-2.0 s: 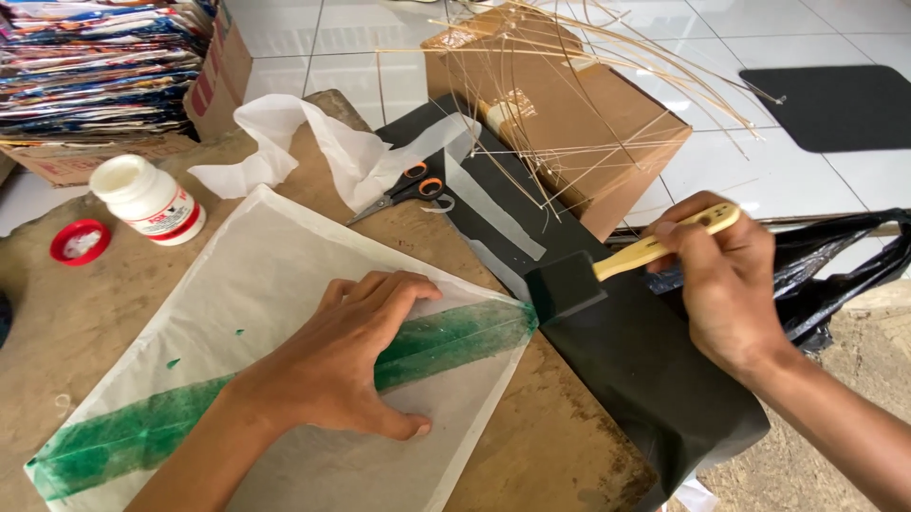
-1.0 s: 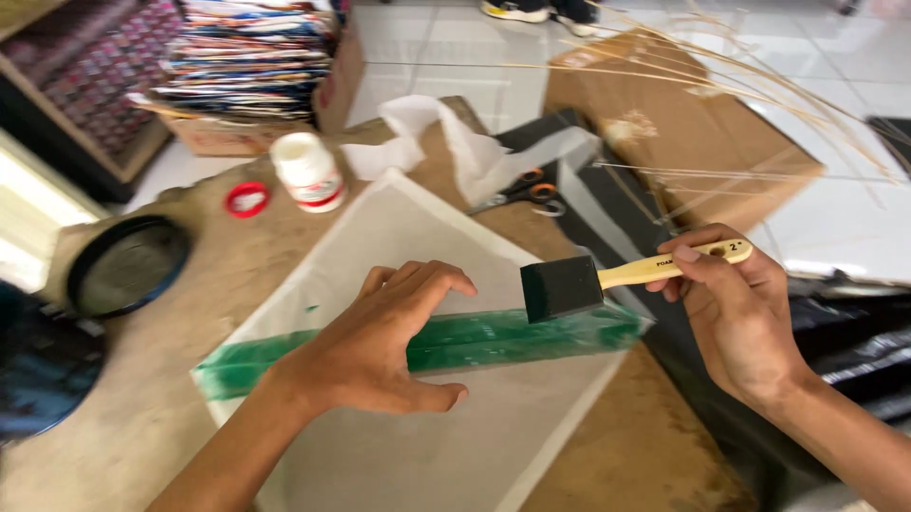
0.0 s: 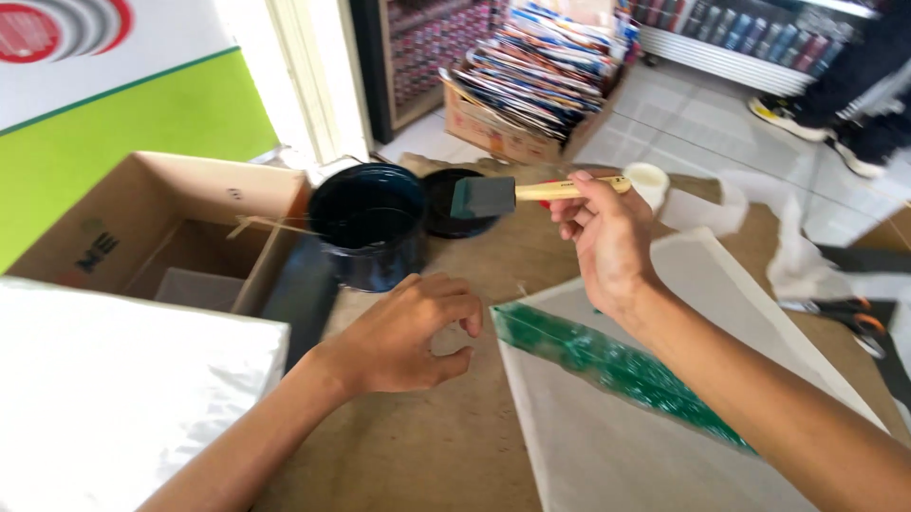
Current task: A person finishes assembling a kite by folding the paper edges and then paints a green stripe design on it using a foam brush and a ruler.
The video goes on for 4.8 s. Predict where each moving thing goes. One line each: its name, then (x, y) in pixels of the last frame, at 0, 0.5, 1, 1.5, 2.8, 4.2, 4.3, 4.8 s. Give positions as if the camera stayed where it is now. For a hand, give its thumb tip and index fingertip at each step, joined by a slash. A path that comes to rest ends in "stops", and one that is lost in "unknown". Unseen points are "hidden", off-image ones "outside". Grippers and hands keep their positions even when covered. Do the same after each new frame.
foam brush with wooden handle: (538, 192) (417, 195) (417, 199) (417, 204) (410, 211) stops
white paper kite with green stripe: (662, 391) (662, 391) (662, 391) (662, 391) (696, 417) (703, 397) (701, 394) (694, 360)
left hand: (465, 350)/(470, 340) (421, 368)/(422, 357) (424, 367)/(426, 357) (438, 369)/(437, 357) (542, 301)/(547, 292) (402, 255)/(519, 277) (431, 298)/(523, 300) (527, 371)/(523, 356)
right hand: (576, 174)/(572, 178) (414, 161)/(426, 166) (416, 165)/(428, 170) (412, 172)/(425, 171) (761, 343)/(759, 356) (822, 307)/(790, 279) (826, 303)/(793, 273) (845, 296)/(815, 274)

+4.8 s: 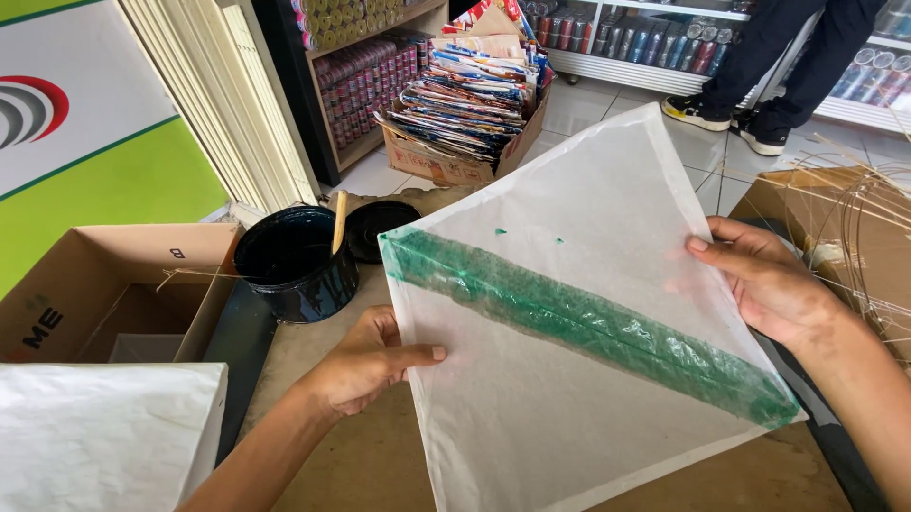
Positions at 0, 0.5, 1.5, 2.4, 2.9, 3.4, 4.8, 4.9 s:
white paper kite with green stripe: (576, 320) (532, 278) outside outside outside outside outside outside
left hand: (447, 355)/(445, 343) (398, 297)/(411, 284) outside outside outside outside outside outside
right hand: (691, 250)/(672, 237) (695, 220)/(669, 193) (375, 13)/outside (112, 134)/(151, 89) (212, 147)/(223, 98) (201, 165)/(185, 138) (56, 208)/(27, 192) (50, 207)/(21, 191)

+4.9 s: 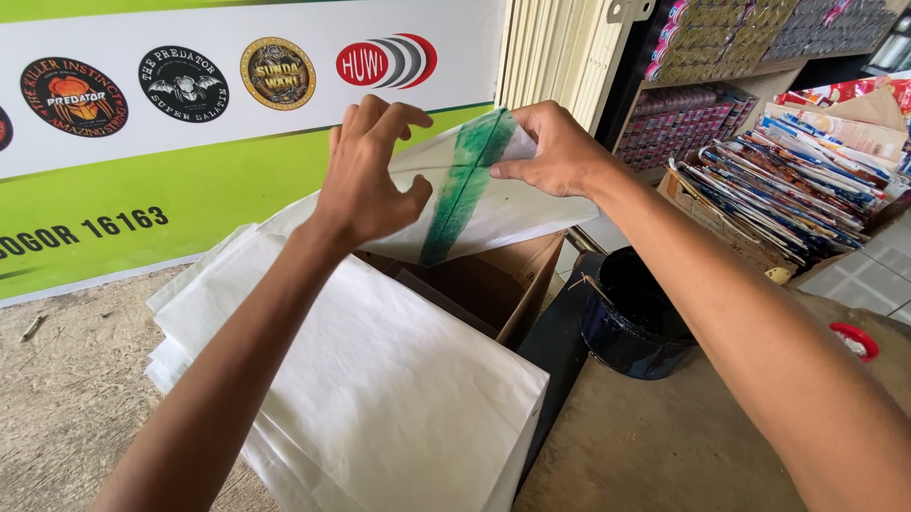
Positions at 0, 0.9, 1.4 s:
stack of white paper sheets: (370, 377) (359, 380) (343, 385)
left hand: (414, 184)/(424, 125) (438, 322)/(463, 318) (381, 313)/(396, 308)
right hand: (487, 171)/(478, 151) (505, 165)/(503, 152) (519, 161)/(516, 144)

